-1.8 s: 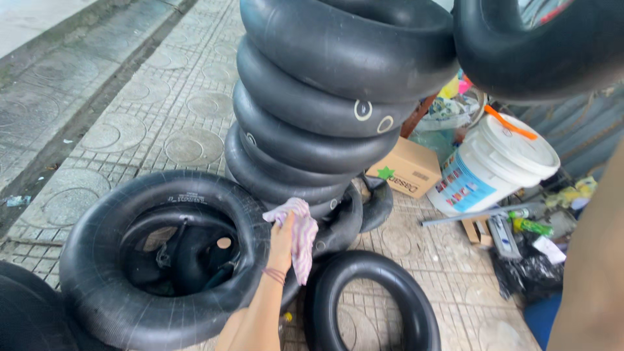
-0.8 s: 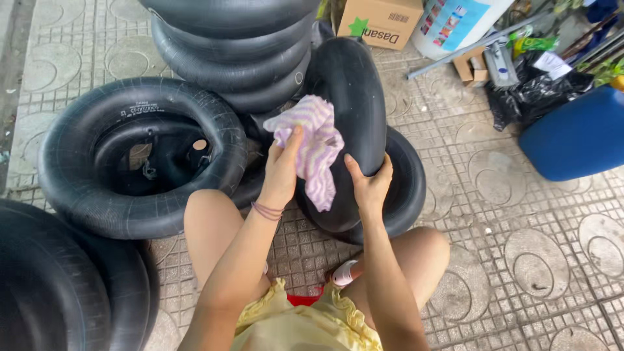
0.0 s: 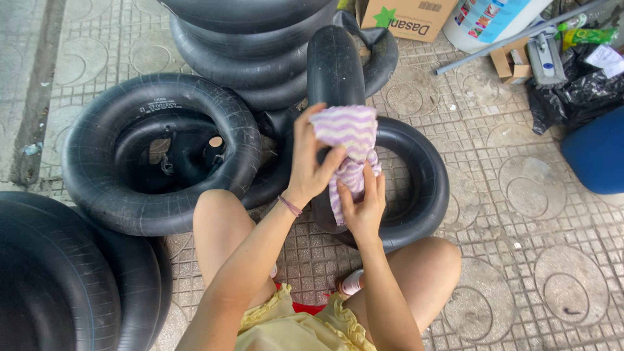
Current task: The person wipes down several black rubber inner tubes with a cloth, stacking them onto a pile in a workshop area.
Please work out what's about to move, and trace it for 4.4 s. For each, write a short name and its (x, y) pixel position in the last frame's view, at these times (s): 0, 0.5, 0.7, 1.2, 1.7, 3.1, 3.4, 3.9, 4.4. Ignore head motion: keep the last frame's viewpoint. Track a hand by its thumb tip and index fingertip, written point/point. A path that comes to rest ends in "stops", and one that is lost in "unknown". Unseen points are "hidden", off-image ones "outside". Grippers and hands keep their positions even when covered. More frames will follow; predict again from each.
purple and white striped cloth: (348, 151) (413, 175) (390, 147) (343, 111) (307, 145) (361, 89) (329, 146) (349, 81) (348, 100)
small patched black inner tube: (336, 117) (318, 143) (335, 160) (314, 176) (320, 167) (322, 156) (329, 154) (321, 164) (325, 179)
left hand: (340, 157)/(334, 114) (328, 156)/(281, 102) (342, 191)/(316, 118) (314, 202)/(296, 146) (315, 208)/(308, 166) (316, 203)/(293, 142) (313, 184)/(279, 126) (317, 197)/(286, 150) (319, 233)/(294, 183)
right hand: (341, 184)/(364, 163) (414, 177)/(416, 168) (365, 175)/(398, 140) (342, 126)/(340, 120) (292, 171)/(286, 157) (357, 113)/(356, 94) (308, 179)/(310, 162) (347, 86)/(341, 78) (349, 94)/(344, 87)

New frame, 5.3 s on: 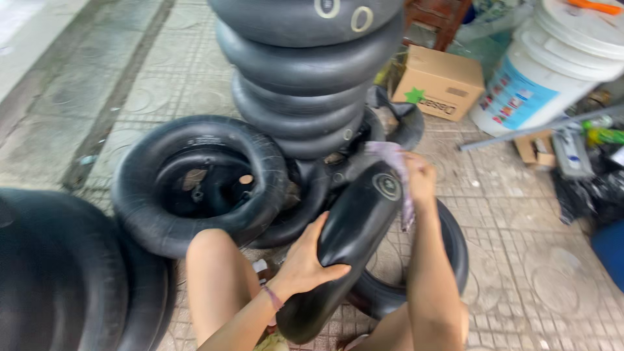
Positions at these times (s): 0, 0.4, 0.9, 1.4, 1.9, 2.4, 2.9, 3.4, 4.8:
purple and white striped cloth: (392, 166) (419, 166) (378, 185) (376, 222) (350, 213) (420, 170) (396, 169) (399, 167) (383, 162)
small patched black inner tube: (343, 249) (359, 232) (362, 232) (383, 233) (359, 232) (375, 228) (355, 235) (343, 238) (339, 215)
left hand: (346, 268)/(321, 210) (351, 273)/(332, 209) (381, 244)/(345, 180) (359, 299)/(336, 222) (352, 284)/(340, 225) (345, 285)/(343, 228) (326, 309)/(320, 242) (373, 241)/(350, 197) (336, 247)/(321, 188)
right hand: (409, 160)/(402, 156) (426, 165)/(421, 155) (365, 206)/(365, 195) (366, 244)/(365, 234) (329, 251)/(328, 240) (426, 161)/(422, 158) (409, 161)/(405, 159) (406, 161)/(403, 155) (379, 181)/(375, 179)

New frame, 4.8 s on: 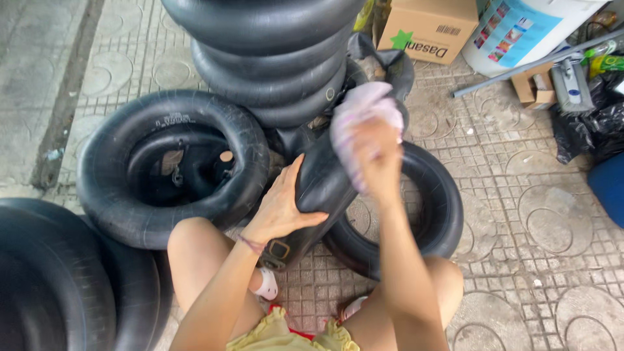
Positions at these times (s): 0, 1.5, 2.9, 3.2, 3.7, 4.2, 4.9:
purple and white striped cloth: (363, 119) (316, 217) (358, 137) (345, 160) (336, 139) (304, 141) (355, 171)
small patched black inner tube: (322, 185) (317, 150) (313, 128) (317, 129) (325, 137) (317, 144) (352, 135)
left hand: (323, 220)/(299, 158) (298, 167)/(260, 135) (274, 156)/(244, 119) (279, 157)/(251, 121) (283, 186)/(248, 147) (283, 182)/(250, 143) (311, 218)/(258, 153)
right hand: (360, 142)/(356, 140) (317, 221)/(316, 208) (357, 151)/(342, 139) (345, 173)/(336, 160) (358, 131)/(349, 121) (306, 134)/(306, 125) (362, 151)/(357, 135)

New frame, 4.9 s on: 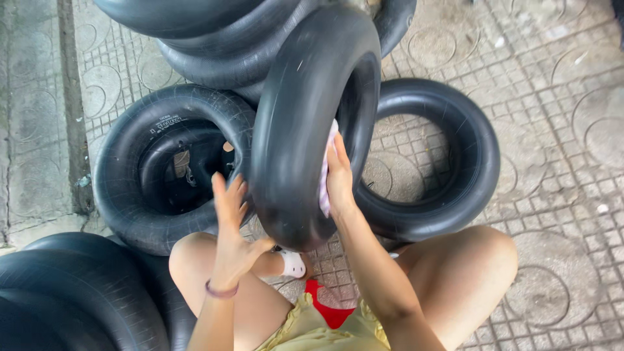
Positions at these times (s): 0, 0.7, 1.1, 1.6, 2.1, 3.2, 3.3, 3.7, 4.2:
purple and white striped cloth: (329, 166) (406, 33) (281, 180) (315, 120) (393, 53) (284, 109) (272, 125) (370, 153) (385, 121)
small patched black inner tube: (314, 127) (332, 149) (340, 134) (336, 160) (333, 160) (302, 181) (298, 177) (309, 170) (317, 149)
left hand: (278, 238)/(211, 179) (317, 220)/(281, 168) (306, 212)/(299, 181) (307, 237)/(270, 185) (300, 238)/(262, 174) (285, 204)/(239, 145) (273, 206)/(239, 156) (286, 187)/(251, 142) (304, 149)/(265, 102)
right hand: (328, 143)/(322, 124) (393, 59)/(384, 49) (268, 207)/(274, 201) (304, 156)/(311, 154) (399, 44)/(388, 43) (275, 145)/(280, 142) (264, 143)/(266, 134) (391, 127)/(384, 127) (349, 129)/(343, 121)

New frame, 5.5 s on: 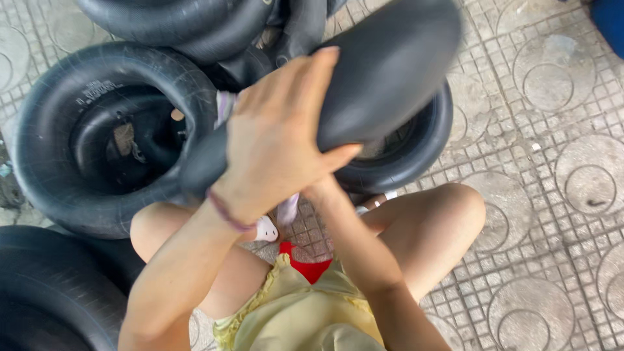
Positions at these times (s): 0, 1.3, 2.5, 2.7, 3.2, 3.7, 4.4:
purple and white striped cloth: (226, 107) (362, 148) (415, 71) (401, 124) (343, 158) outside outside
small patched black inner tube: (331, 98) (348, 113) stops
left hand: (344, 154)/(325, 55) (315, 161)/(273, 136) (315, 172)/(276, 144) (323, 168)/(284, 140) (308, 91)/(278, 65) outside outside
right hand: (312, 128)/(280, 93) (366, 160)/(369, 145) (406, 88)/(406, 67) (391, 148)/(401, 133) (338, 157)/(341, 150) outside outside

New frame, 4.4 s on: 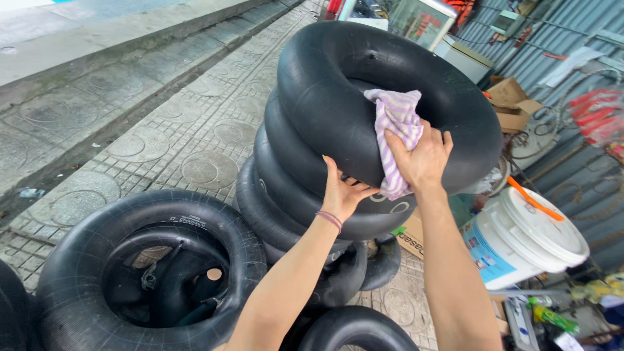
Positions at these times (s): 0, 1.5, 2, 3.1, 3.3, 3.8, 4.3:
purple and white striped cloth: (396, 132) outside outside (393, 256) (402, 252) (508, 291) outside
large matte black inner tube: (388, 102) (411, 335) (399, 320) outside (391, 344) outside (428, 349)
left hand: (324, 158)/(352, 159) (324, 346)/(339, 346) (343, 322)/(332, 298) (336, 320)/(332, 321) (339, 324)/(344, 306) (418, 335)/(415, 303) (431, 314)/(435, 302)
right hand: (386, 134)/(415, 120) outside outside (393, 271)/(413, 247) (401, 270)/(411, 254) (515, 322)/(535, 299) outside

